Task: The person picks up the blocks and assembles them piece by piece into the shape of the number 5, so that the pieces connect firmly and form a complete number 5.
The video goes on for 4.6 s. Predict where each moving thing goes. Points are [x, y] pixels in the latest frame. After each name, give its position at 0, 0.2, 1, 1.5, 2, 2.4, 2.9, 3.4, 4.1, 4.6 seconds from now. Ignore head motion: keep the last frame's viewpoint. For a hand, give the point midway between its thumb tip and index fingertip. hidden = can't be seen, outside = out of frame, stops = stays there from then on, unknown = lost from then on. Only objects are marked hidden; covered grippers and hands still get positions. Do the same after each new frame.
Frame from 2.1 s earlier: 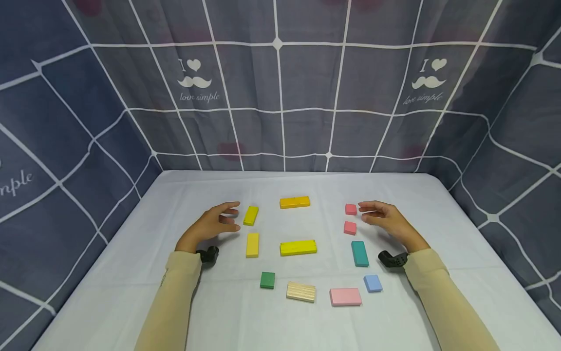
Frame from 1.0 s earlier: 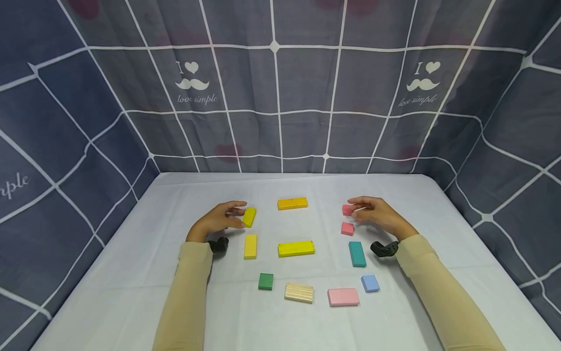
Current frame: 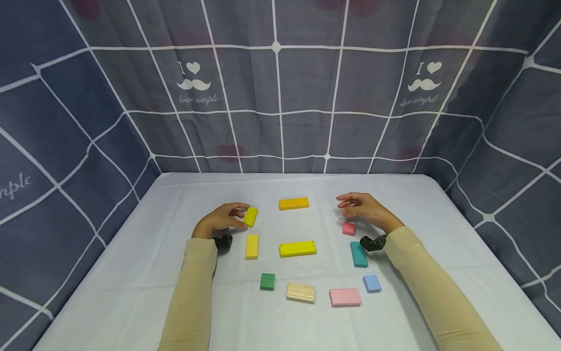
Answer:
long orange block: [294, 203] [294, 203] [294, 203] [294, 203] [294, 203] [294, 203] [293, 203] [294, 203] [299, 207] [304, 208]
right hand: [339, 207] [336, 207] [326, 204] [319, 204] [315, 202] [310, 200] [306, 202] [305, 203] [310, 207] [315, 209]

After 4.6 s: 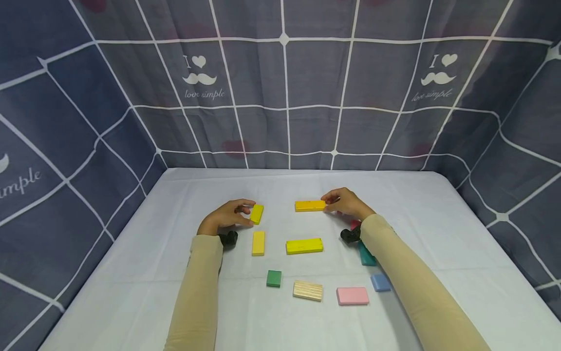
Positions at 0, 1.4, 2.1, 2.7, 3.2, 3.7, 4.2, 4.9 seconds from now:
short bright yellow block: [256, 214] [256, 214] [257, 213] [261, 213] [267, 212] [272, 212] [279, 210] [285, 211]
left hand: [251, 216] [251, 216] [251, 216] [255, 216] [261, 215] [267, 213] [273, 213] [280, 213]

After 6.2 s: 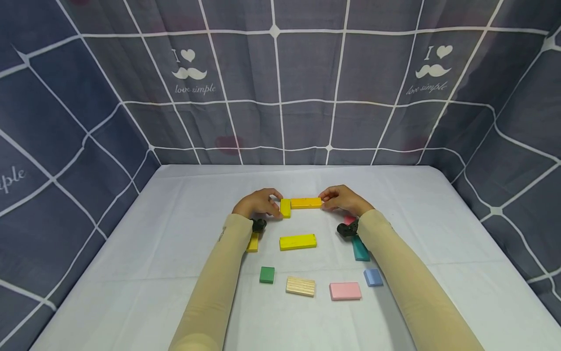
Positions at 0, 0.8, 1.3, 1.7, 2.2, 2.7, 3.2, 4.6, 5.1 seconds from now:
small coral pink square block: hidden hidden hidden [352, 203] [352, 203] [352, 203] [351, 202] [340, 200] [332, 201]
right hand: [320, 204] [320, 204] [327, 190] [338, 187] [351, 193] [355, 201] [354, 203] [343, 200] [335, 202]

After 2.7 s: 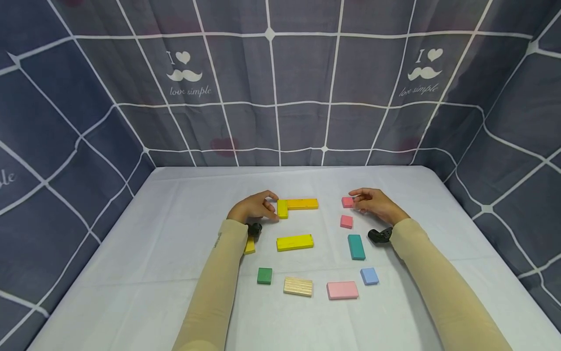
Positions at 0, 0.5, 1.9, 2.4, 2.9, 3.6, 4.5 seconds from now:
small coral pink square block: [347, 202] [347, 202] [336, 200] [328, 201] [324, 202] stops
right hand: [351, 201] [350, 203] [338, 201] [330, 202] [326, 203] stops

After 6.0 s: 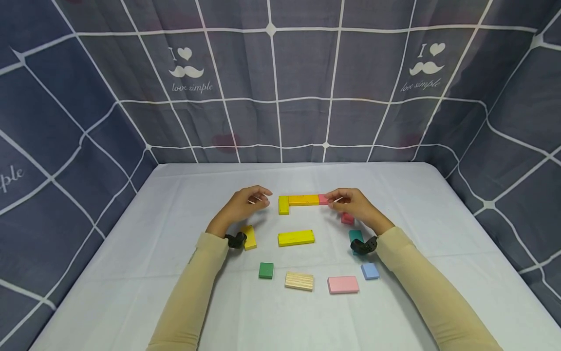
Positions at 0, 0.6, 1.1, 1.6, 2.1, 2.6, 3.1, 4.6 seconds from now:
short pale yellow block: [250, 238] [250, 238] [250, 238] [250, 238] [249, 237] [249, 236] [253, 235] [270, 230]
long bright yellow block: [296, 238] [296, 238] [296, 238] [296, 238] [296, 238] [296, 238] [298, 237] [306, 233]
left hand: [267, 200] [257, 215] [248, 227] [244, 236] [240, 240] [240, 241] [245, 239] [262, 234]
right hand: [327, 203] [326, 209] [319, 216] [311, 226] [310, 236] [310, 238] [312, 238] [321, 233]

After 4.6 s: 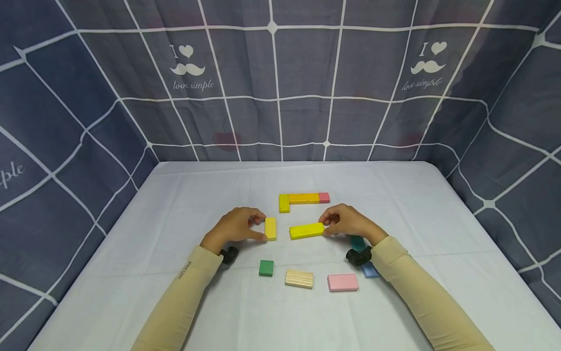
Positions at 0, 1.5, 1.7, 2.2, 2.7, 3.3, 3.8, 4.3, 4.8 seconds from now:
short pale yellow block: [271, 228] [283, 223] stops
left hand: [263, 232] [275, 226] stops
right hand: [321, 231] [324, 229] [324, 229] [326, 229] [326, 227] [323, 225] [322, 223] [320, 220] [319, 218]

